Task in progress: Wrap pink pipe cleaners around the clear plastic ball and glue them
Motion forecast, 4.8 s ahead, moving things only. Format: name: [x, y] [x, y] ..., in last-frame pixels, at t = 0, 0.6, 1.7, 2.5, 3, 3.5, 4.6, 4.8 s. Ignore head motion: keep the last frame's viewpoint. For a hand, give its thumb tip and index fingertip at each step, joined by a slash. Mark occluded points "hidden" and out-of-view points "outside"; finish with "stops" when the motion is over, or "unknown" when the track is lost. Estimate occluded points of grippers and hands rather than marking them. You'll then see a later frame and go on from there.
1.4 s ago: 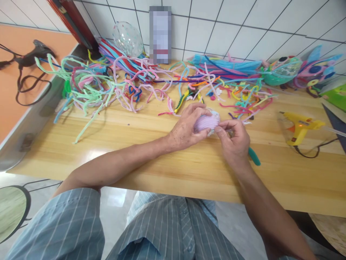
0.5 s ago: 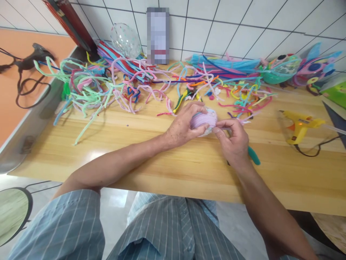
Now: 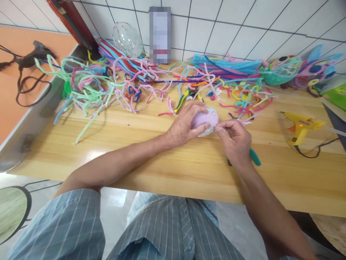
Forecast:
left hand: [207, 126]/[207, 113] [208, 128]/[209, 110] [203, 125]/[201, 108] [203, 127]/[202, 109] [206, 126]/[204, 109] [206, 127]/[204, 110] [200, 127]/[198, 110] [201, 128]/[199, 110]
right hand: [216, 127]/[217, 128] [216, 128]/[216, 129] [209, 123]/[214, 124] [206, 124]/[214, 126] [211, 124]/[215, 126] [209, 125]/[215, 128] [210, 126]/[211, 123] [207, 127]/[207, 123]

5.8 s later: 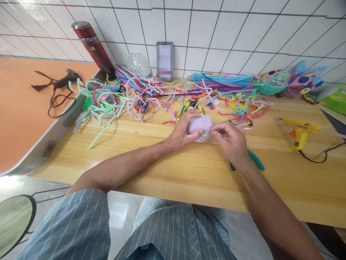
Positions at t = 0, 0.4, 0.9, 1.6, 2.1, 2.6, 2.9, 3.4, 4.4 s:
right hand: [211, 132]/[211, 133] [211, 132]/[210, 132] [209, 132]/[213, 131] [208, 131]/[213, 127] [206, 130]/[212, 126] [206, 131]/[213, 126] [207, 131]/[212, 131] [207, 130]/[211, 133] [206, 127]/[213, 127]

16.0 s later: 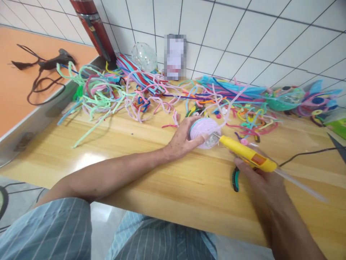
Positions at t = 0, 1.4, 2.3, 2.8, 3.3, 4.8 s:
yellow hot glue gun: [251, 155] [244, 159] [245, 159] [249, 159] [246, 159] [249, 157]

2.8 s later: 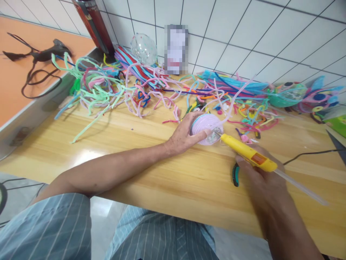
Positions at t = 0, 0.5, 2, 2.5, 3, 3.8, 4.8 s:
clear plastic ball wrapped in pink pipe cleaner: [207, 129] [207, 129] [207, 129] [207, 130] [206, 134] stops
yellow hot glue gun: [251, 154] [248, 154] [251, 152] [340, 141] [318, 161] [309, 161] [309, 161]
left hand: [210, 133]/[205, 115] [211, 134]/[206, 115] [210, 134]/[205, 115] [209, 133]/[204, 115] [210, 138]/[206, 118] [212, 141]/[210, 120] [212, 141]/[210, 120]
right hand: [236, 158]/[238, 153] [234, 155]/[233, 152] [234, 156]/[233, 152] [308, 144]/[304, 145] [300, 147]/[298, 150] [224, 134]/[226, 130] [218, 137]/[226, 143]

